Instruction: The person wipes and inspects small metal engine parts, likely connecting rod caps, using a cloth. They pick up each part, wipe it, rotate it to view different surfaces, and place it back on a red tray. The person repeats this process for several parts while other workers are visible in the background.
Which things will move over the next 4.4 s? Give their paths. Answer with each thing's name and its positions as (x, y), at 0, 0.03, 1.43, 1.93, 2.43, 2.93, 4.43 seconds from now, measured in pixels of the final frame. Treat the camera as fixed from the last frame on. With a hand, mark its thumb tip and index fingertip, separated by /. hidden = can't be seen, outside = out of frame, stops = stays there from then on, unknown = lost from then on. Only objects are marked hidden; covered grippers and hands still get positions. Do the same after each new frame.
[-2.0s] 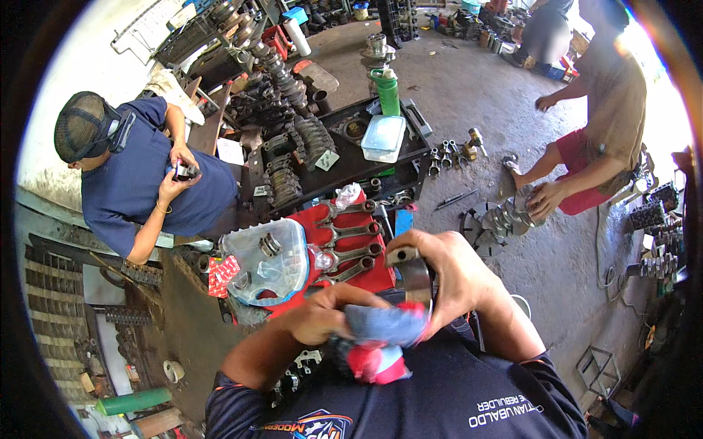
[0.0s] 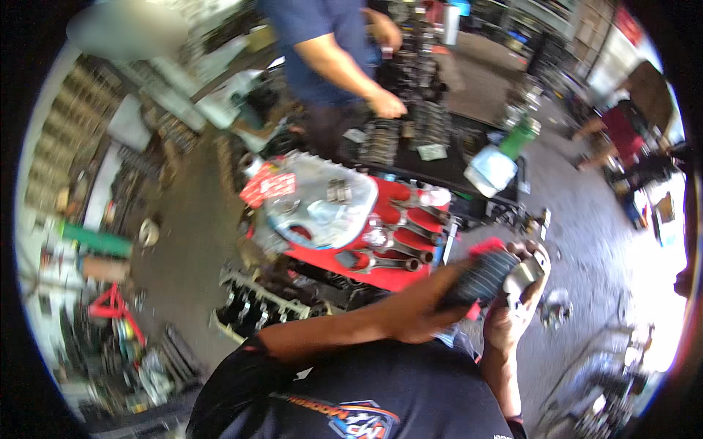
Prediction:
metal connecting rod cap: (525, 274) (521, 267) (504, 268) (494, 271) (501, 270) (503, 271) (515, 287)
blue and red striped cloth: (481, 280) (479, 285) (442, 307) (437, 304) (447, 309) (451, 311) (455, 315)
left hand: (455, 308)/(466, 259) (466, 318)/(481, 265) (318, 208)/(313, 211) (321, 213)/(312, 206) (319, 209)/(310, 200) (318, 206)/(309, 198) (329, 203)/(325, 200)
right hand: (484, 325)/(531, 248) (490, 304)/(526, 244) (509, 283)/(501, 251) (479, 281)/(493, 252) (485, 278)/(497, 250) (491, 282)/(500, 248) (519, 297)/(512, 267)

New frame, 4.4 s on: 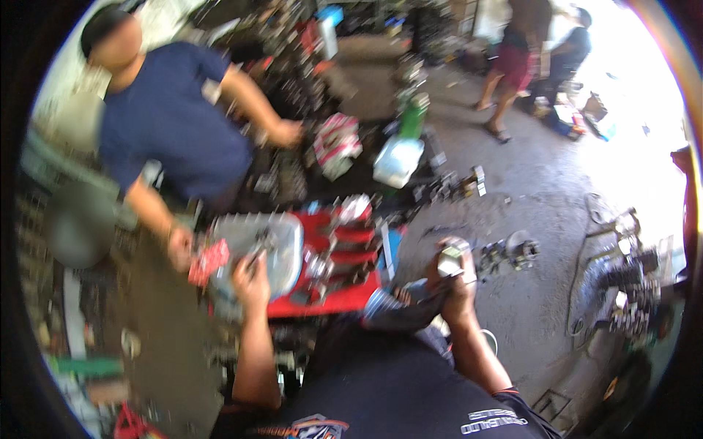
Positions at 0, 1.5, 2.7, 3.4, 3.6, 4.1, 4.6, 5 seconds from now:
metal connecting rod cap: (450, 260) (511, 237) (511, 227) (534, 221) (532, 222) (537, 231) (520, 262) (521, 267)
blue and red striped cloth: (404, 311) (476, 287) (486, 277) (507, 266) (506, 268) (520, 271) (507, 281) (505, 265)
curved silver bearing shell: (255, 259) (387, 363) (427, 272) (513, 306) (498, 249) (480, 257) (521, 255) (534, 264)
left hand: (260, 258)/(256, 256) (382, 340)/(383, 350) (419, 285)/(419, 283) (494, 289)/(490, 291) (491, 276)/(497, 262) (478, 287)/(483, 274) (511, 278)/(510, 269) (524, 296)/(531, 281)
right hand: (455, 269)/(442, 243) (535, 237)/(495, 221) (534, 221)/(494, 208) (561, 220)/(521, 197) (562, 221)/(520, 194) (556, 250)/(520, 209) (498, 307)/(510, 227) (495, 318)/(510, 232)

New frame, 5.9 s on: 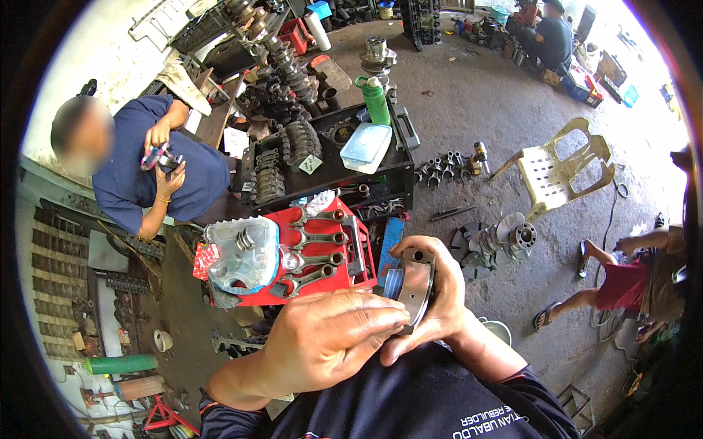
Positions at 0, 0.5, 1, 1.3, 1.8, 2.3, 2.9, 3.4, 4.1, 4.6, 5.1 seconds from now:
metal connecting rod cap: (416, 289) (398, 325) (400, 309) (392, 300) (387, 297) (360, 296) (291, 271) (244, 268) (214, 237) (236, 232) (229, 238)
blue and red striped cloth: (392, 283) (426, 255) (431, 250) (404, 321) (384, 333) hidden hidden (297, 305) (285, 320) (288, 318) (285, 323)
curved silver bearing shell: (413, 292) (396, 330) (398, 314) (392, 305) (390, 300) (376, 296) (314, 273) (261, 270) hidden hidden (229, 238)
left hand: (394, 334)/(395, 317) (385, 351)/(391, 324) (382, 336)/(397, 328) (374, 326)/(388, 311) (376, 320)/(390, 304) (375, 328)/(380, 317) (306, 304)/(308, 278) (263, 272)/(265, 266) (229, 237)/(226, 240) (249, 226)/(243, 231) (222, 231)/(215, 230)
right hand: (378, 357)/(399, 243) (376, 364)/(377, 293) (384, 356)/(381, 268) (385, 340)/(388, 263) (386, 330)/(393, 261) (383, 273)/(376, 265) (315, 255)/(317, 251) (282, 259)/(302, 250) (272, 277)/(288, 269) (279, 279)/(291, 273) (272, 291)/(285, 277)

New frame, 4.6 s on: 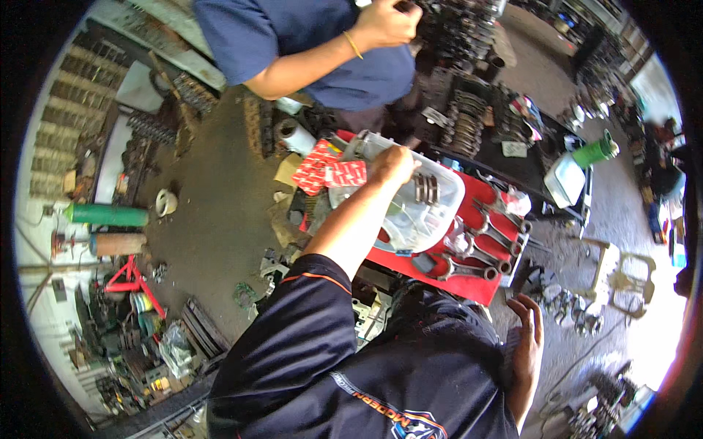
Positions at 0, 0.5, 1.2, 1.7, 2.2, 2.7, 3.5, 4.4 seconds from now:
blue and red striped cloth: (511, 349) (504, 352) (534, 337) (555, 325) (570, 329) (543, 349) hidden hidden
metal connecting rod cap: hidden (364, 137) (506, 298) (520, 333) (532, 342) (570, 329) (553, 336) (566, 350)
curved silver bearing shell: hidden hidden hidden hidden hidden (400, 221) (449, 232) (564, 335)
left hand: (418, 164)/(399, 161) (369, 145)/(357, 136) (493, 285)/(506, 283) (534, 326)/(528, 276) (542, 364)/(539, 298) (407, 229)/(405, 221) (436, 244)/(438, 241) (543, 352)/(577, 317)
right hand: (530, 310)/(522, 296) (506, 312)/(510, 295) (478, 322)/(519, 256) (500, 359)/(531, 299) (520, 363)/(548, 309) (551, 342)/(572, 310) (531, 353)/(558, 315) (547, 371)/(572, 324)

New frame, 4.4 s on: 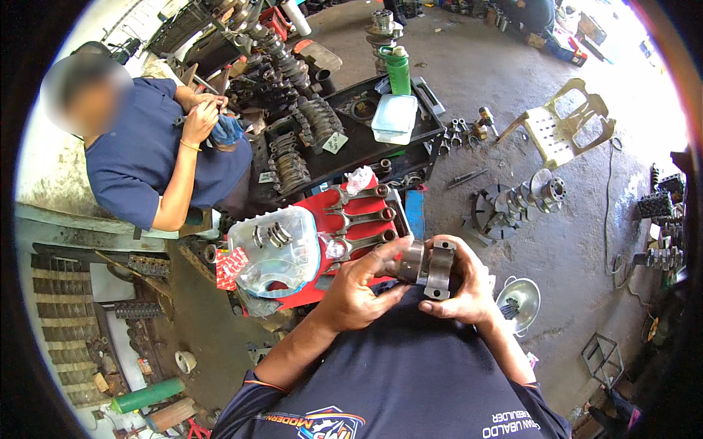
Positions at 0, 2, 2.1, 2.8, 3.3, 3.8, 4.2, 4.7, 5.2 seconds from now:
blue and red striped cloth: hidden (452, 291) (458, 286) (479, 297) (472, 292) (474, 295) (481, 312) (496, 255) (492, 255)
metal connecting rod cap: (440, 270) (478, 232) (492, 226) (517, 246) (502, 234) (498, 240) (485, 256) (456, 260) (451, 260)
curved silver bearing shell: (411, 261) (420, 321) (431, 307) (399, 312) (375, 323) (409, 274) (422, 244) (458, 262) (453, 261)
left hand: (405, 293)/(404, 235) (381, 357)/(397, 334) (395, 344)/(413, 319) (395, 290)/(394, 292) (327, 360)/(355, 337) (405, 288)/(399, 288) (413, 253)/(411, 255) (438, 283)/(440, 273) (434, 281)/(434, 273)
right hand: (419, 308)/(430, 240) (483, 227)/(459, 210) (497, 225)/(475, 209) (511, 245)/(507, 228) (489, 235)/(491, 219) (475, 246)/(492, 224) (457, 281)/(486, 230) (430, 289)/(453, 227) (425, 293)/(450, 227)

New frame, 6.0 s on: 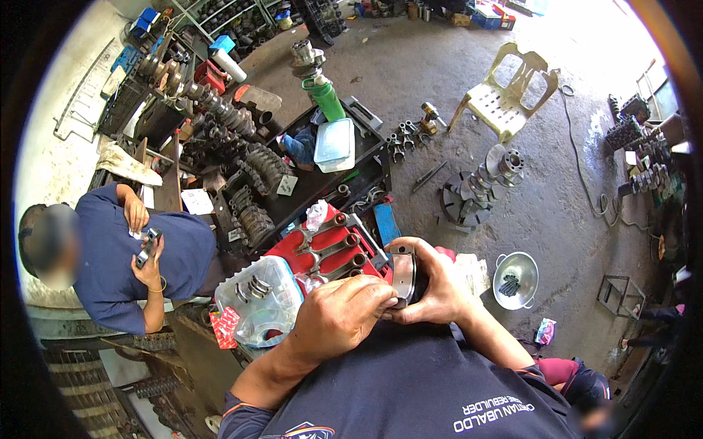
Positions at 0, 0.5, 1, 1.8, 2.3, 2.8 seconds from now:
blue and red striped cloth: (444, 256) (443, 260) (445, 262) (425, 260) (413, 258) (357, 268)
metal connecting rod cap: (404, 274) (404, 283) (405, 284) (379, 315) (347, 315) (365, 302)
curved silver bearing shell: (402, 278) (402, 285) (404, 288) (379, 317) (372, 311) (366, 304)
left hand: (392, 304)/(388, 295) (387, 310)/(388, 300) (393, 311)/(391, 304) (373, 332)/(376, 309) (339, 325)/(349, 312) (363, 330)/(374, 310)
right hand: (387, 314)/(393, 247) (387, 319)/(391, 251) (389, 320)/(393, 255) (390, 339)/(358, 283) (358, 333)/(335, 281) (366, 338)/(350, 285)

